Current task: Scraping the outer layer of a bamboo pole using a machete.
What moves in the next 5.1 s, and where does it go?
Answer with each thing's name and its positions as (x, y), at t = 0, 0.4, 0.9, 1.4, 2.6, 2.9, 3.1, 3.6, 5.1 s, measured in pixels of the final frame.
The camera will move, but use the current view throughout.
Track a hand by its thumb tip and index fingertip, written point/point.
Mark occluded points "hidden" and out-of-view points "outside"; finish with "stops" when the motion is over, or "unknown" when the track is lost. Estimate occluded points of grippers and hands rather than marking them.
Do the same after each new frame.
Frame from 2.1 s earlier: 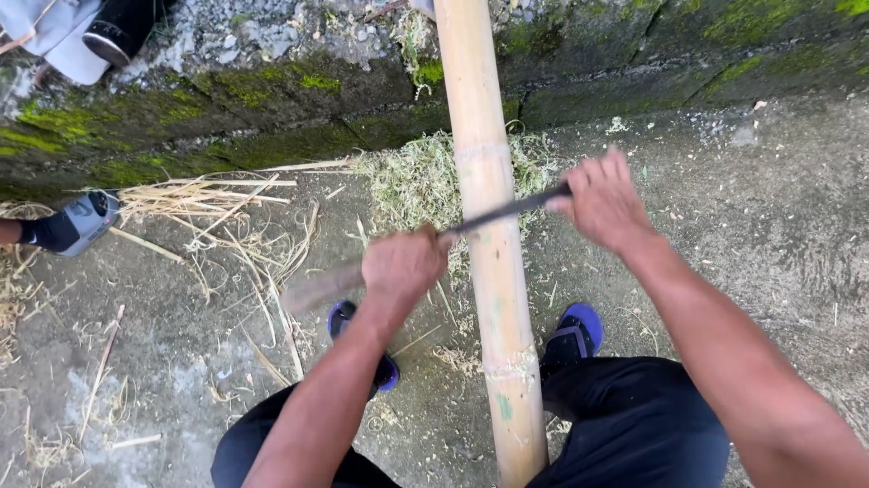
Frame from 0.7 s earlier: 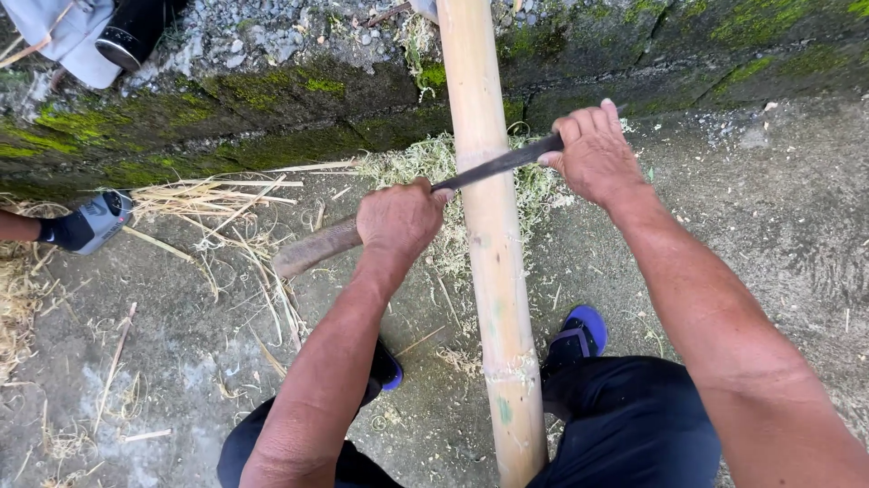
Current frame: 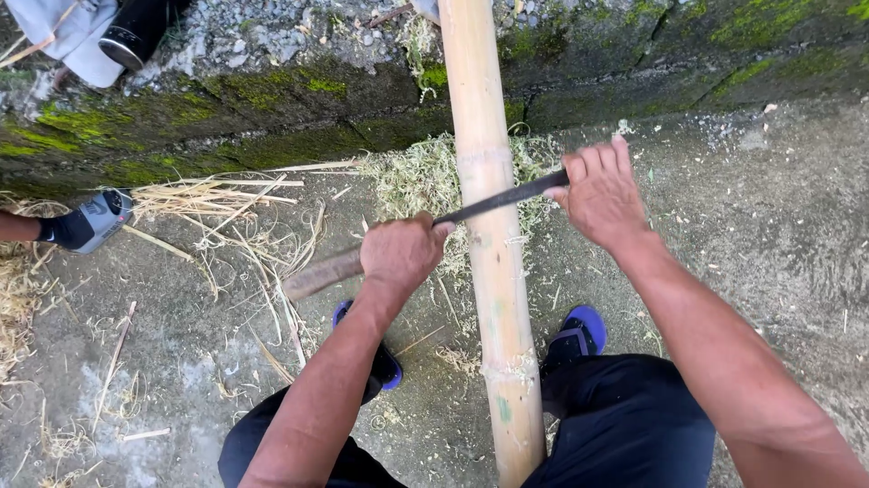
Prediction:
machete with wooden handle: (462, 214) (458, 198) (483, 289) (481, 292) (474, 291) (458, 212) (456, 221) (458, 207) (478, 269)
left hand: (449, 227)/(424, 244) (447, 210)/(423, 226) (472, 300)/(449, 300) (468, 308)/(447, 314) (458, 307)/(434, 319) (446, 218)/(420, 229) (446, 239)/(425, 250) (446, 221)/(422, 230) (465, 282)/(447, 285)
right hand: (543, 194)/(567, 160) (537, 171)/(561, 137) (559, 272)/(576, 248) (558, 273)/(572, 241) (557, 277)/(579, 239) (543, 196)/(562, 164) (536, 221)/(556, 188) (537, 197)/(554, 160) (560, 255)/(578, 219)

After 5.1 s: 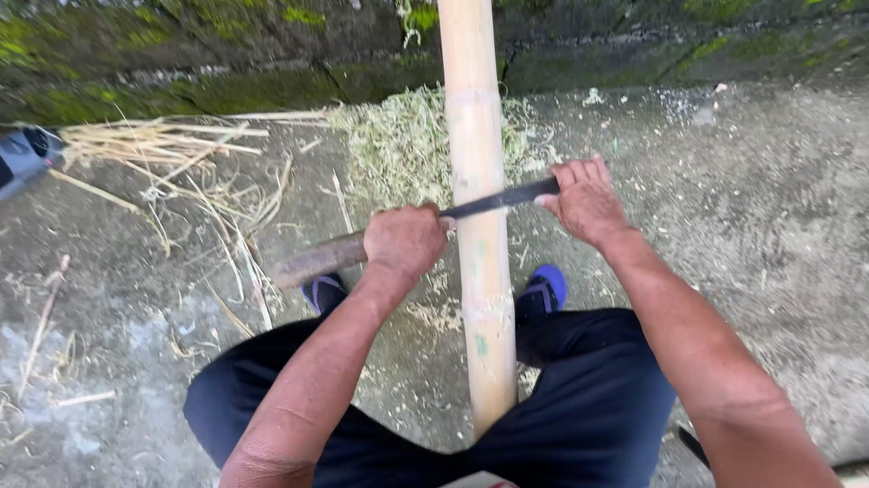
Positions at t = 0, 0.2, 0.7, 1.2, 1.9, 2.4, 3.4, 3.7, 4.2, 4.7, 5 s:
machete with wooden handle: (459, 211) (468, 295) (460, 275) (466, 244) (467, 297) (462, 320) (475, 282) (474, 264) (478, 255) (452, 114) (457, 114)
left hand: (449, 219)/(429, 225) (455, 306)/(432, 313) (442, 290)/(420, 298) (450, 253)/(422, 267) (447, 307)/(421, 310) (445, 332)/(420, 335) (463, 296)/(433, 307) (468, 289)/(439, 297) (453, 272)/(429, 287) (432, 132)/(418, 149) (440, 136)/(427, 153)
right hand: (536, 200)/(554, 167) (543, 284)/(559, 249) (538, 258)/(555, 236) (545, 239)/(567, 217) (538, 303)/(558, 282) (529, 323)/(548, 301) (544, 274)/(562, 260) (551, 255)/(563, 234) (541, 246)/(559, 222) (520, 98)/(542, 64) (518, 92)/(541, 54)

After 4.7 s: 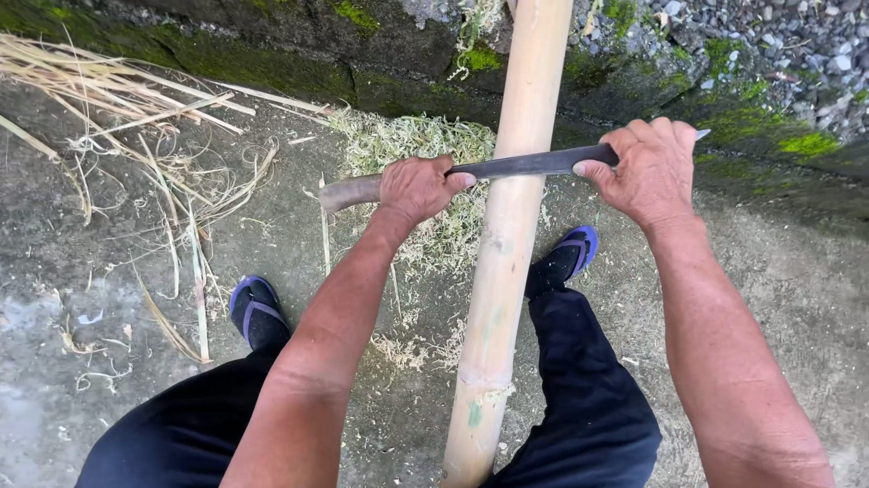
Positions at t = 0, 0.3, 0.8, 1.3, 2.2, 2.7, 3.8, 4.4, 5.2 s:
machete with wooden handle: (500, 167) (503, 167) (500, 212) (497, 168) (468, 187) (489, 216) (501, 171) (495, 193) (489, 283)
left hand: (477, 179)/(447, 187) (479, 183)/(452, 192) (473, 226)/(448, 236) (467, 184)/(439, 197) (438, 204)/(411, 208) (449, 219)/(424, 235) (467, 187)/(443, 199) (464, 205)/(438, 218) (446, 295)/(425, 308)
right hand: (576, 173)/(603, 148) (577, 168)/(607, 140) (566, 218)/(595, 197) (565, 176)/(595, 161) (526, 187)/(552, 164) (543, 219)/(578, 214) (564, 168)/(599, 146) (559, 187)/(592, 171) (541, 289)/(566, 274)

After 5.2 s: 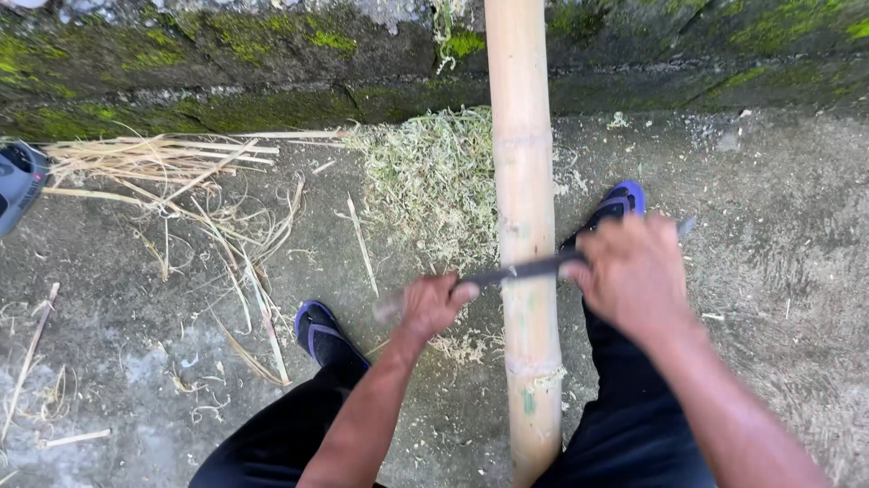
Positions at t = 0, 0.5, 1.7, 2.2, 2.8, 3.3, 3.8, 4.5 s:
machete with wooden handle: (509, 272) (505, 266) (503, 302) (506, 258) (506, 223) (500, 218) (500, 243) (511, 165)
left hand: (469, 290)/(453, 302) (466, 267)/(445, 287) (457, 343)/(428, 337) (442, 260)/(429, 266) (432, 238)/(421, 238) (429, 233)/(418, 239) (430, 239)/(419, 247) (438, 190)/(431, 190)
right hand: (560, 274)/(585, 254) (567, 266)/(590, 239) (652, 299)/(699, 277) (671, 218)/(647, 220) (663, 182)/(636, 183) (662, 168)/(634, 165) (645, 203)/(624, 201) (670, 108)/(641, 109)

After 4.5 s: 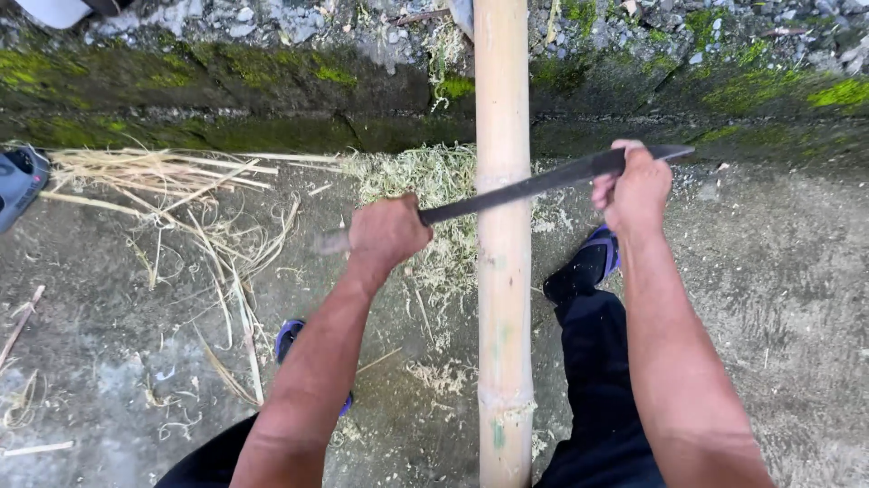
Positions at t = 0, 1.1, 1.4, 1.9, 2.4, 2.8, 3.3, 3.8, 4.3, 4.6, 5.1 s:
machete with wooden handle: (489, 199) (490, 207) (478, 227) (499, 228) (493, 193) (485, 174) (491, 217) (490, 235) (495, 199) (487, 247) (491, 165)
left hand: (419, 222)/(413, 221) (420, 214)/(409, 205) (420, 237)/(407, 236) (428, 252)/(416, 245) (433, 236)/(427, 230) (437, 226)/(428, 219) (433, 252)/(430, 246) (420, 254)/(416, 250) (419, 228)/(410, 225) (420, 258)/(409, 251) (409, 207)/(401, 207)
right hand: (639, 148)/(611, 148) (646, 169)/(619, 167) (634, 171)/(610, 169) (639, 174)/(618, 181) (627, 135)/(608, 149) (615, 103)/(595, 130) (636, 154)/(611, 166) (630, 175)/(609, 182) (627, 141)/(607, 173) (627, 178)/(608, 193) (630, 109)/(611, 123)

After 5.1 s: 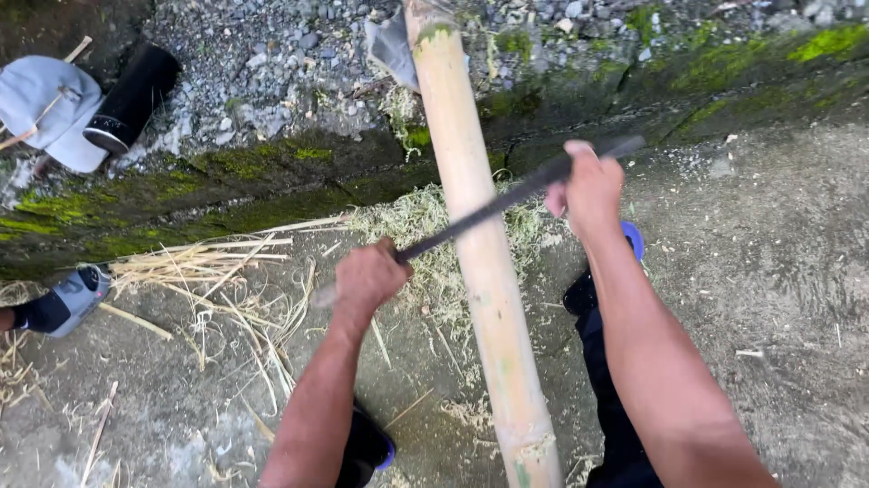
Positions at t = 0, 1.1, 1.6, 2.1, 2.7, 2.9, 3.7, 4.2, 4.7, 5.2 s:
machete with wooden handle: (464, 224) (466, 272) (453, 244) (458, 280) (461, 269) (456, 270) (351, 367) (329, 421) (359, 412) (373, 396)
left hand: (399, 273)/(393, 274) (410, 314)/(398, 314) (406, 291)/(400, 282) (421, 328)/(417, 319) (429, 310)/(422, 290) (426, 312)/(424, 296) (377, 437)/(383, 444) (370, 463)/(374, 453) (392, 454)/(396, 447) (390, 452)/(402, 445)
right hand: (578, 152)/(565, 167) (572, 190)/(564, 207) (543, 149)/(535, 152) (527, 192)/(520, 204) (525, 194)/(518, 189) (511, 187)/(507, 190) (477, 428)/(465, 385) outside/(502, 452) outside (485, 461)/(514, 408)

